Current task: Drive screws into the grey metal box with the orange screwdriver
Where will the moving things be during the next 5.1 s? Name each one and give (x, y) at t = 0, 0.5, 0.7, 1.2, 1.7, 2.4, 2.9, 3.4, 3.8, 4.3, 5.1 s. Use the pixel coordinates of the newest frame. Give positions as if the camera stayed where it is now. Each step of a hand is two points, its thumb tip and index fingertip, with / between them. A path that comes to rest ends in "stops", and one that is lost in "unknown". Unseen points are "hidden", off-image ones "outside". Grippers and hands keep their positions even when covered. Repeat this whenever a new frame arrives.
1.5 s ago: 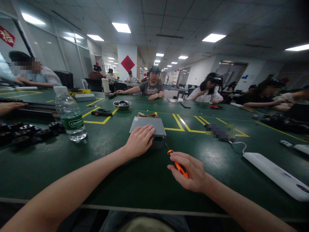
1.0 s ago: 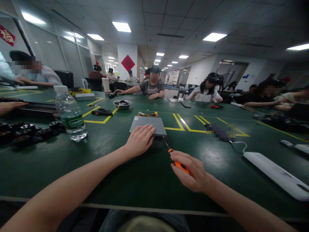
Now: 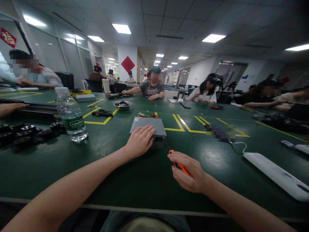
right hand: (175, 168)/(172, 172) (174, 165)/(174, 169) (178, 167)/(174, 169) (177, 166)/(174, 169) (176, 163)/(176, 167) (173, 169)/(168, 164) (176, 166)/(175, 171) (175, 163)/(175, 169) (175, 164)/(177, 169) (176, 163)/(174, 168) (176, 167)/(172, 170)

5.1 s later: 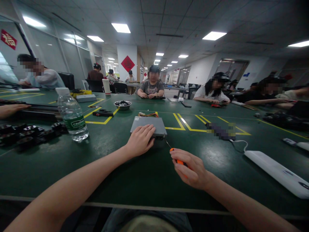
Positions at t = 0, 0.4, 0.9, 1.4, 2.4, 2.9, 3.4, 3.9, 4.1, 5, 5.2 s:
orange and black screwdriver: (177, 157) (177, 158) (176, 159) (176, 157) (175, 161) (170, 164) (171, 159) (159, 162) (164, 160) (162, 166) (162, 166)
left hand: (154, 139)/(157, 129) (153, 139)/(156, 129) (153, 139)/(157, 129) (155, 146)/(163, 136) (151, 139)/(152, 128) (149, 139)/(150, 128) (149, 136)/(150, 127) (149, 136)/(150, 127) (148, 136)/(150, 127) (151, 138)/(153, 129) (152, 138)/(154, 129)
right hand: (176, 164)/(173, 168) (176, 164)/(174, 169) (174, 165)/(173, 169) (179, 168)/(172, 163) (170, 163)/(173, 163) (166, 169)/(167, 166) (164, 162)/(166, 155) (160, 168)/(154, 162) (163, 164)/(158, 157) (160, 171)/(158, 167) (161, 171)/(158, 167)

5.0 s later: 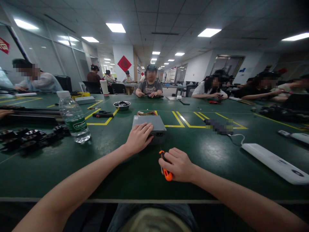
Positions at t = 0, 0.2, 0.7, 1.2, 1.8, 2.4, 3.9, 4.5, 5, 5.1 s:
orange and black screwdriver: (164, 162) (164, 161) (165, 158) (164, 159) (166, 156) (165, 157) (168, 156) stops
right hand: (163, 166)/(160, 163) (163, 166)/(160, 163) (164, 161)/(161, 158) (163, 163)/(161, 159) (163, 166)/(163, 156) (160, 165)/(162, 159) (163, 159)/(162, 152) (165, 160)/(164, 152) (163, 163)/(163, 157) (166, 160)/(165, 153)

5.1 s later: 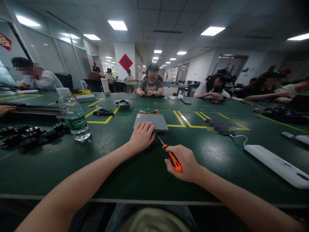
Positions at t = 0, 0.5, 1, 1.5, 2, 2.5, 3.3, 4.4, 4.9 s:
orange and black screwdriver: (170, 155) (170, 155) (168, 156) (167, 156) (168, 157) (179, 156) (178, 156) (177, 148) (178, 149)
right hand: (167, 160)/(166, 153) (164, 163)/(164, 153) (162, 167)/(165, 160) (164, 165)/(163, 160) (166, 164)/(165, 162) (175, 160)/(175, 160) (172, 159)/(172, 157) (176, 153)/(173, 157) (176, 155)/(172, 158)

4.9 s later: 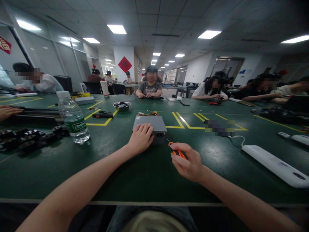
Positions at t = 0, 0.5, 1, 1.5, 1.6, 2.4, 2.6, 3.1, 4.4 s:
orange and black screwdriver: (176, 150) (176, 150) (177, 149) (174, 154) (173, 156) (167, 162) (166, 161) (164, 160) (166, 157)
right hand: (175, 157)/(171, 159) (176, 154)/(174, 154) (176, 154)/(171, 154) (174, 158)/(171, 157) (171, 160)/(168, 160) (164, 169)/(160, 168) (163, 169)/(159, 167) (162, 167)/(159, 166) (163, 165)/(162, 160)

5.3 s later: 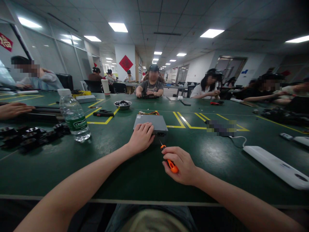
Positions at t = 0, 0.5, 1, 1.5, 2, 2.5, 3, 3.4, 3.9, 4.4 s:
right hand: (166, 163)/(164, 159) (166, 164)/(164, 157) (165, 164)/(163, 159) (163, 166)/(162, 159) (162, 167)/(161, 159) (165, 165)/(164, 159) (165, 162)/(166, 157) (169, 156)/(169, 149) (167, 159)/(164, 156) (166, 158)/(167, 151)

